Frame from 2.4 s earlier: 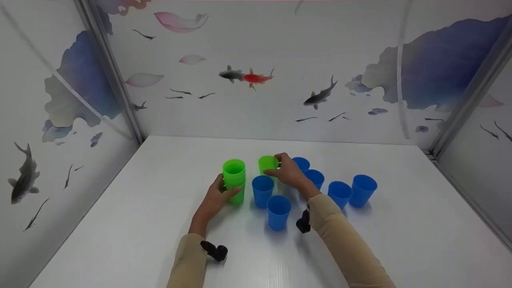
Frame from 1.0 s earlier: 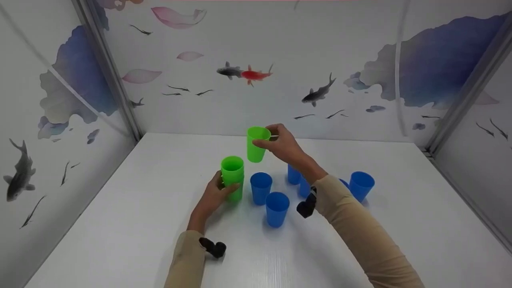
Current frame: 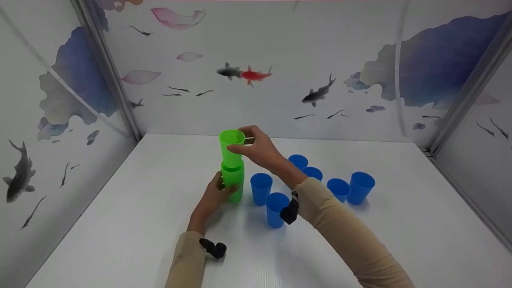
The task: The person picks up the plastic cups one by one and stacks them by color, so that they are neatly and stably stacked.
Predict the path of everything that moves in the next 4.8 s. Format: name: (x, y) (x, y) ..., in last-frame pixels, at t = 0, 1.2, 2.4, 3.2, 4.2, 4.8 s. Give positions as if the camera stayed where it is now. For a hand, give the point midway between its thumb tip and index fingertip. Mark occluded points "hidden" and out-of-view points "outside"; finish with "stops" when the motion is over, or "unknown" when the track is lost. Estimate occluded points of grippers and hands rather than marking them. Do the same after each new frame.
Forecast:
green plastic cup: (232, 148) (233, 164) stops
left hand: (239, 176) (239, 176) (239, 177) (240, 177) (222, 149) (258, 159)
right hand: (238, 140) (250, 151) (346, 148) (368, 166) (364, 178) (365, 178)

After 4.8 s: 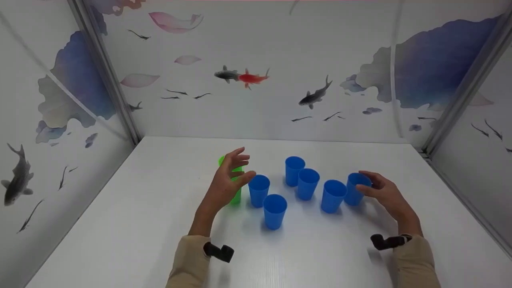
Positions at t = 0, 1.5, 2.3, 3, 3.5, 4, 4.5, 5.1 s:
blue plastic cup: (259, 191) (259, 191) (259, 191) (260, 191) (259, 190) (265, 187) (267, 181) (282, 168)
left hand: (255, 160) (267, 175) (266, 179) (265, 182) (265, 182) (270, 179) (272, 173) (288, 161)

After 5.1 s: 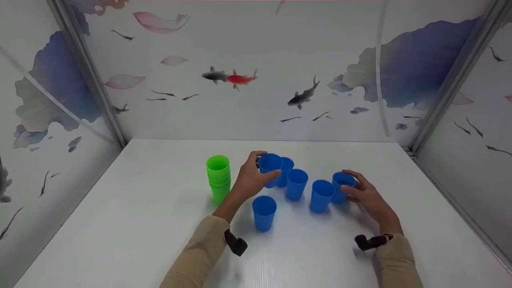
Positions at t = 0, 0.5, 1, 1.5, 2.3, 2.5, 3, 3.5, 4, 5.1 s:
blue plastic cup: (270, 170) (295, 159) (310, 151) (329, 158) (338, 160) (339, 163) (341, 163) (341, 168) (344, 180) (344, 180)
left hand: (277, 162) (301, 150) (317, 140) (334, 146) (341, 150) (343, 153) (345, 154) (346, 159) (341, 159) (308, 182)

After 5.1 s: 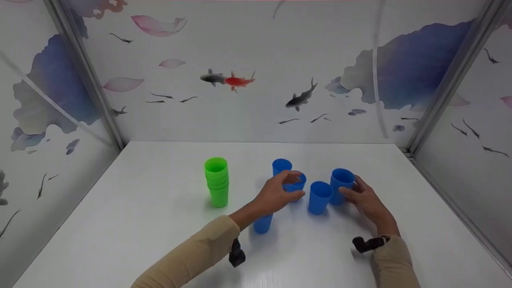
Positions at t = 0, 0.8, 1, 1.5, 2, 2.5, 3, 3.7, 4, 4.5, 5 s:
blue plastic cup: (263, 220) (263, 220) (263, 220) (263, 220) (262, 215) (268, 211) (285, 206) (313, 192) (321, 182) (325, 180) (321, 192)
left hand: (306, 184) (283, 195) (278, 197) (275, 204) (271, 207) (277, 204) (294, 197) (321, 184) (329, 173) (331, 170) (331, 174)

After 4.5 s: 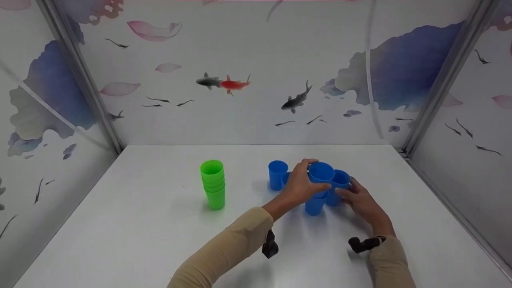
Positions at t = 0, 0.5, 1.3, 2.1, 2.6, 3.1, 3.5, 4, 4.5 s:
blue plastic cup: (320, 181) (317, 194) stops
left hand: (326, 171) (326, 175) (304, 170) (279, 167) stops

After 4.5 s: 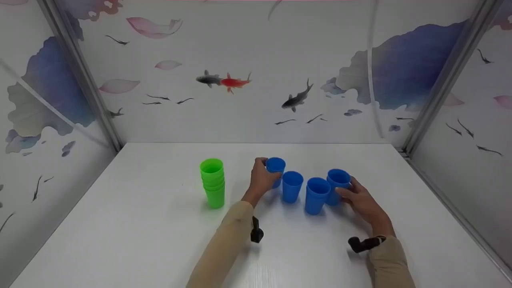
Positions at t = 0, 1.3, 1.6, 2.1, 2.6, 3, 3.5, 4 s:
blue plastic cup: (275, 172) (284, 147) (298, 147) (315, 158) (321, 169) (319, 175) (318, 188) (318, 188)
left hand: (277, 165) (287, 142) (299, 140) (317, 150) (322, 160) (322, 165) (318, 169) (302, 165)

